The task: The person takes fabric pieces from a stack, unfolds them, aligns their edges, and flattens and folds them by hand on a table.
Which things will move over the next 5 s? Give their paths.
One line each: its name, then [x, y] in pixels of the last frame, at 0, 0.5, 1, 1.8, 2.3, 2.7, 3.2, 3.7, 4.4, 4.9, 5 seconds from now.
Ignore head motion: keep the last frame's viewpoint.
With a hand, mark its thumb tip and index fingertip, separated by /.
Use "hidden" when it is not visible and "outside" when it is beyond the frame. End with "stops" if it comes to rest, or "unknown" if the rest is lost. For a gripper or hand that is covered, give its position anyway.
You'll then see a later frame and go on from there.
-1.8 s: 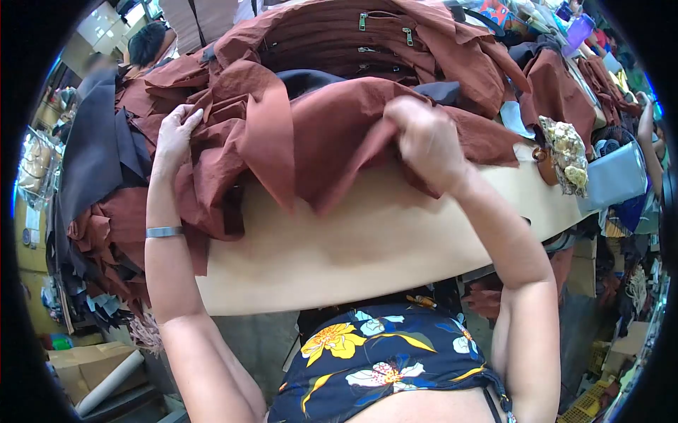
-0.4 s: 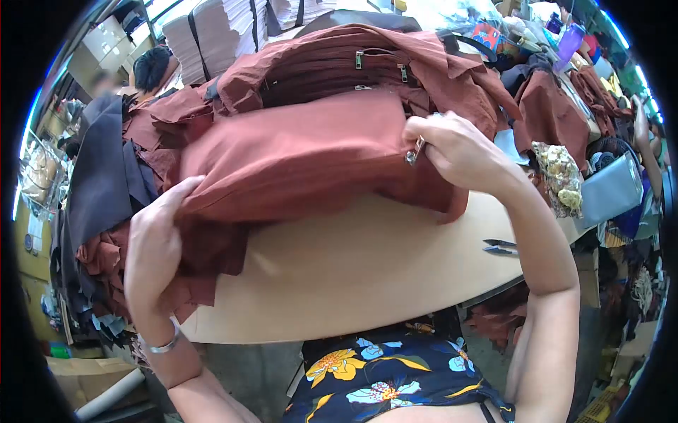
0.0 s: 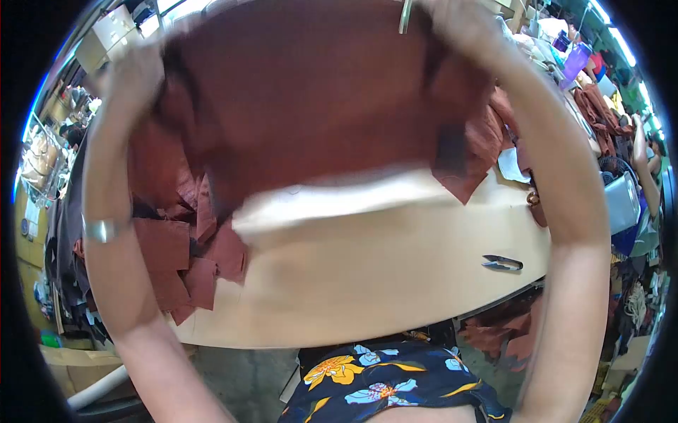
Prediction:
rust-red fabric panel with zipper: [307, 95] [328, 57] [292, 67] [337, 79] [337, 79] [337, 79] [337, 79] [337, 79] hidden hidden hidden
dark fabric panel with rust-red layer: [72, 201] [72, 201] [72, 201] [92, 189] [91, 264] [318, 225] [332, 228] [317, 217] [254, 199] [294, 204] [309, 206]
left hand: [156, 72]/[168, 60] [292, 108]/[288, 76] [171, 107]/[148, 80] [101, 182]/[99, 185] [214, 140]/[223, 141] [370, 295]/[361, 297] [268, 257]/[282, 245] [230, 243]/[239, 228] [190, 235]/[195, 220] [239, 255]/[232, 229] [264, 269]/[259, 242]
right hand: [451, 22]/[439, 12] [416, 86]/[415, 59] [429, 98]/[424, 60] [415, 222]/[409, 210] [405, 212]/[398, 199] [405, 184]/[399, 173] [452, 117]/[436, 105] [409, 185]/[401, 165] [382, 179]/[386, 149] [393, 180]/[387, 150] [432, 195]/[418, 167]

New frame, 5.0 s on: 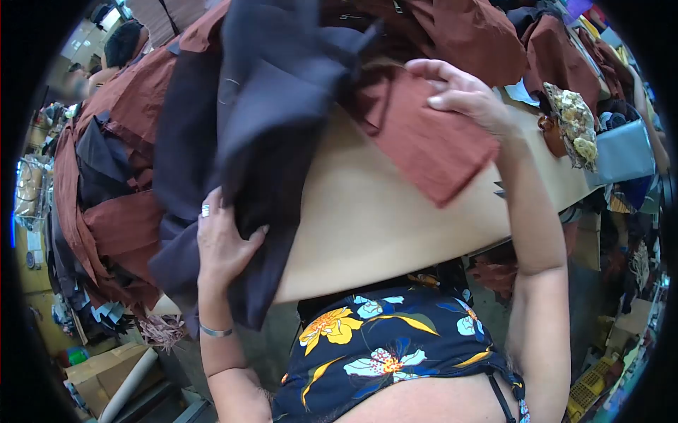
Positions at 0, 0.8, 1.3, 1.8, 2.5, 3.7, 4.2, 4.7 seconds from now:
dark fabric panel with rust-red layer: [265, 127] [309, 111] [310, 114] [300, 110] [298, 119] [309, 112] [291, 114] [300, 119]
left hand: [239, 218]/[229, 188] [192, 99]/[198, 68] [374, 175]/[367, 134] [335, 137]/[356, 99] [357, 113]/[377, 96] [308, 160]/[310, 166] [341, 183]/[352, 178] [389, 229]/[402, 202]
right hand: [428, 105]/[406, 74] [400, 216]/[399, 185] [415, 146]/[414, 133] [468, 82]/[468, 76] [366, 152]/[354, 133] [418, 132]/[400, 120] [391, 128]/[389, 128] [413, 112]/[406, 102]

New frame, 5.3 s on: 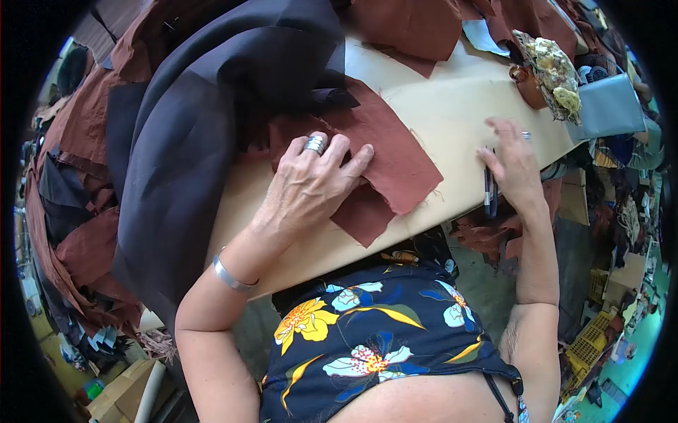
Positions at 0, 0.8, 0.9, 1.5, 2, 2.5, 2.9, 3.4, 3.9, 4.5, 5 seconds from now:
dark fabric panel with rust-red layer: [233, 111] [232, 103] [232, 105] [232, 110] [232, 113] [226, 108] [221, 98] [209, 85] [208, 80] [225, 142] [235, 146]
black thread snips: [490, 188] [487, 166] [486, 164] [443, 200] [454, 186] [491, 137] stops
left hand: [353, 177]/[370, 148] [356, 163]/[363, 139] [356, 163]/[364, 139] [356, 164]/[365, 138] [355, 164]/[366, 139] [350, 160]/[347, 128] [299, 168]/[280, 116] [225, 121]/[233, 94] [217, 102]/[226, 91] [318, 198]/[333, 182] [320, 223]/[350, 198]
right hand: [482, 152]/[487, 123] [486, 173]/[491, 158] [485, 168]/[488, 155] [434, 208]/[440, 185] [450, 193]/[456, 174] [439, 120]/[442, 98] [300, 81]/[304, 82] [321, 67]/[325, 69] [300, 79]/[305, 82] [362, 117]/[361, 80] [401, 166]/[395, 127]

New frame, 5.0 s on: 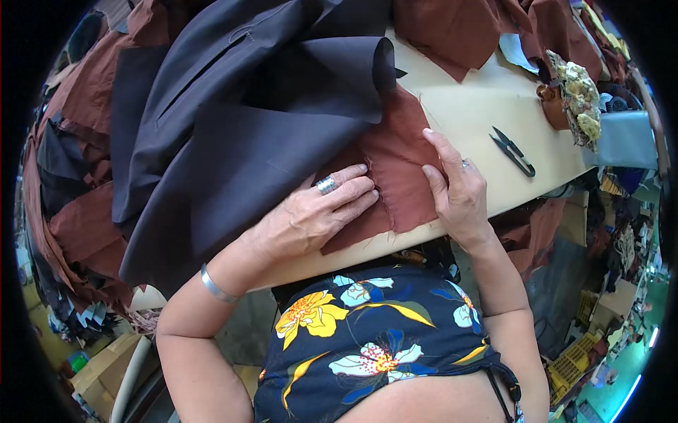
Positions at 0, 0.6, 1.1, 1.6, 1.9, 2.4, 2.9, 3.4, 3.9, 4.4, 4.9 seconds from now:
dark fabric panel with rust-red layer: [254, 127] [258, 127] [257, 125] [257, 122] [258, 117] [256, 115] [262, 117] [261, 106] [261, 109] [254, 101] [249, 85]
left hand: [337, 219]/[371, 196] [361, 240]/[393, 215] [347, 204]/[379, 182] [341, 199]/[380, 178] [335, 181]/[372, 156] [334, 171]/[370, 142] [363, 205]/[385, 178] [351, 159]/[364, 131] [345, 160]/[371, 135] [345, 148]/[369, 132] [340, 56]/[345, 35]
right hand: [426, 170]/[429, 129] [434, 177]/[432, 142] [431, 138]/[423, 102] [432, 135]/[423, 98] [426, 119]/[418, 80] [407, 229]/[395, 209] [408, 243]/[405, 231] [402, 91]/[409, 61] [409, 96]/[409, 60] [416, 95]/[412, 59] [380, 150]/[373, 121]

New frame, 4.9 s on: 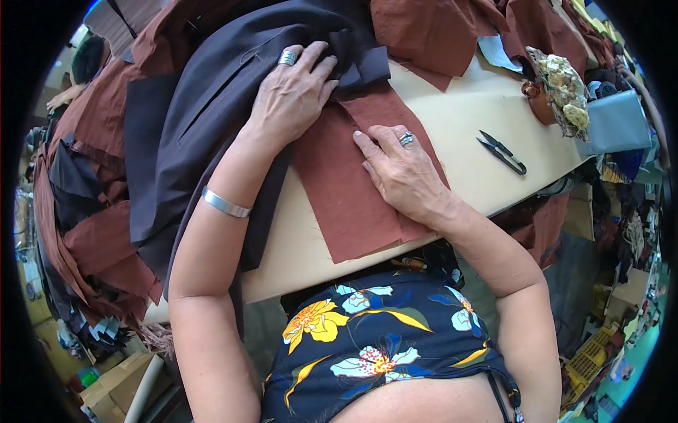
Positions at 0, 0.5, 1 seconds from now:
left hand: [328, 79]/[331, 59] [335, 64]/[327, 60] [336, 64]/[337, 54]
right hand: [370, 163]/[362, 136] [371, 149]/[363, 134] [366, 138]/[356, 120]

